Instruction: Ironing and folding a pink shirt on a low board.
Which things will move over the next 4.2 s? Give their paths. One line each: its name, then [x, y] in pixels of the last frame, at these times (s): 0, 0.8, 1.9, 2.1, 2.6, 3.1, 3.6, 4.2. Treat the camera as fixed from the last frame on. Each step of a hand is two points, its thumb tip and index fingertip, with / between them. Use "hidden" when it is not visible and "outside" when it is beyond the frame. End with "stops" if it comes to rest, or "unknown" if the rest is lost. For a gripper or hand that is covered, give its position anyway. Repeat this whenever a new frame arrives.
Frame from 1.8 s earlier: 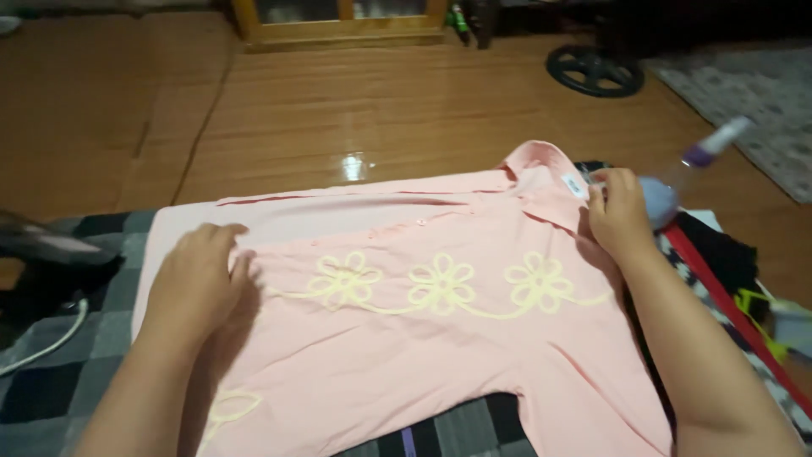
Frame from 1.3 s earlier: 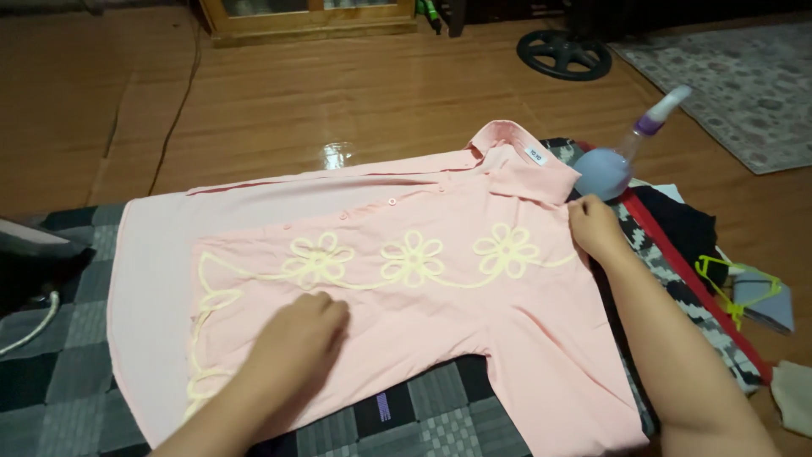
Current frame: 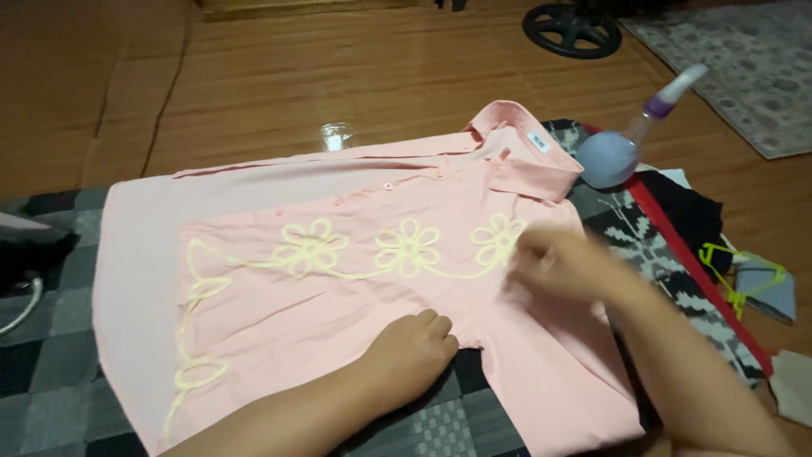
left hand: [442, 359]/[440, 354] [422, 378]/[450, 360] [335, 233]/[357, 216] [215, 197]/[222, 190] [202, 203]/[200, 205] [190, 203]/[177, 211] [220, 213]/[222, 203] [208, 225]/[215, 224]
right hand: [522, 270]/[525, 256] [461, 305]/[452, 305] [394, 188]/[399, 180] [385, 186]/[392, 179] [369, 184]/[375, 182] [367, 185]/[373, 182] [475, 139]/[491, 134] [511, 163]/[517, 160]

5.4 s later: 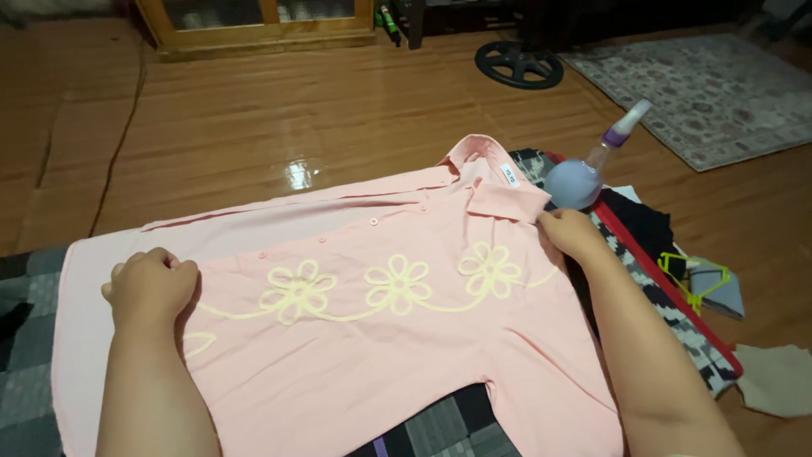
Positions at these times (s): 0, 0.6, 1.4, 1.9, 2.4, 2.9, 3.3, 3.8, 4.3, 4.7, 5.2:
spray bottle with purple collar: [593, 163] [593, 163] [593, 163] [593, 163] [593, 163] [619, 185] [469, 338] [345, 287] [625, 195] [607, 181] [628, 164]
black clothes iron: [10, 325] [10, 325] [10, 325] [10, 325] [10, 325] [10, 325] [10, 325] [10, 325] outside [67, 354] [384, 324]
left hand: [183, 274]/[180, 276] [181, 273]/[176, 273] [170, 264]/[168, 264] [349, 268]/[336, 225] [309, 343]/[290, 285] [249, 318]/[202, 261] outside outside outside [43, 344]/[28, 348] [424, 304]/[381, 297]
right hand: [542, 216]/[552, 224] [536, 237]/[541, 232] [540, 215]/[553, 209] [540, 217]/[556, 201] [599, 151]/[676, 126] [612, 173]/[612, 150] [412, 320]/[404, 276] [288, 264]/[293, 222] [608, 158]/[643, 118] [586, 152]/[648, 121] [578, 241]/[593, 233]

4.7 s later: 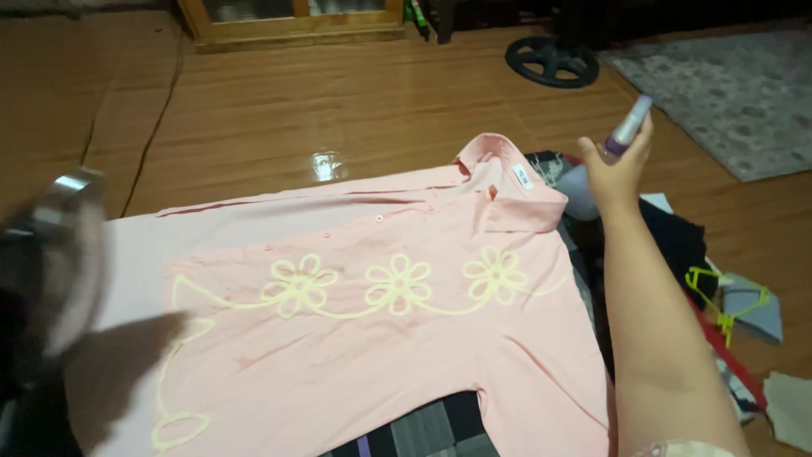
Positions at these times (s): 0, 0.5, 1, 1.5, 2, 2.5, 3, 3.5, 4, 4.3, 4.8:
black clothes iron: [48, 279] [378, 297] [464, 271] [494, 255] [506, 254] [529, 227] [521, 223] [512, 229] [530, 261] [542, 258] [418, 308]
left hand: [65, 303]/[53, 306] [406, 281]/[368, 274] [506, 250]/[466, 246] [541, 239]/[498, 237] [558, 226]/[518, 229] [595, 202]/[560, 202] [583, 199]/[551, 198] [565, 203]/[526, 204] [595, 245]/[554, 241] [607, 248]/[566, 238] [454, 281]/[411, 282]
right hand: [585, 141]/[649, 110] [573, 230]/[590, 223] [569, 275]/[576, 253] [573, 293]/[590, 271] [578, 298]/[600, 276] [588, 296]/[612, 274] [586, 298]/[610, 276] [585, 261]/[596, 261] [611, 229]/[613, 233] [620, 225]/[621, 230] [565, 246]/[582, 230]

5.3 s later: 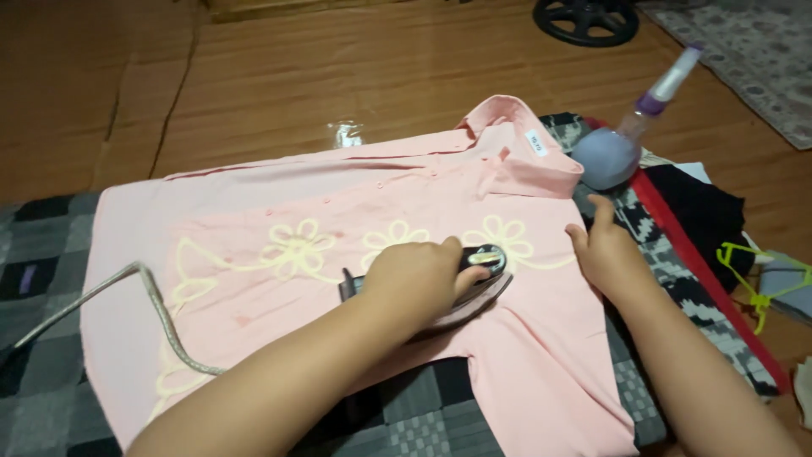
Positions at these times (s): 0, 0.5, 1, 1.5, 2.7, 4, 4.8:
black clothes iron: [431, 292] [179, 400] [265, 381] [374, 358] [148, 363] [447, 206] [467, 270]
left hand: [483, 272]/[444, 265] [187, 391]/[159, 368] [285, 373]/[266, 354] [423, 349]/[395, 335] [199, 313]/[159, 316] [469, 152]/[453, 158] [504, 223]/[478, 227]
right hand: [570, 227]/[600, 196] [563, 236]/[597, 206] [450, 372]/[449, 360] [474, 347]/[482, 336] [477, 225]/[455, 192] [528, 174]/[525, 161] [528, 170]/[530, 168]

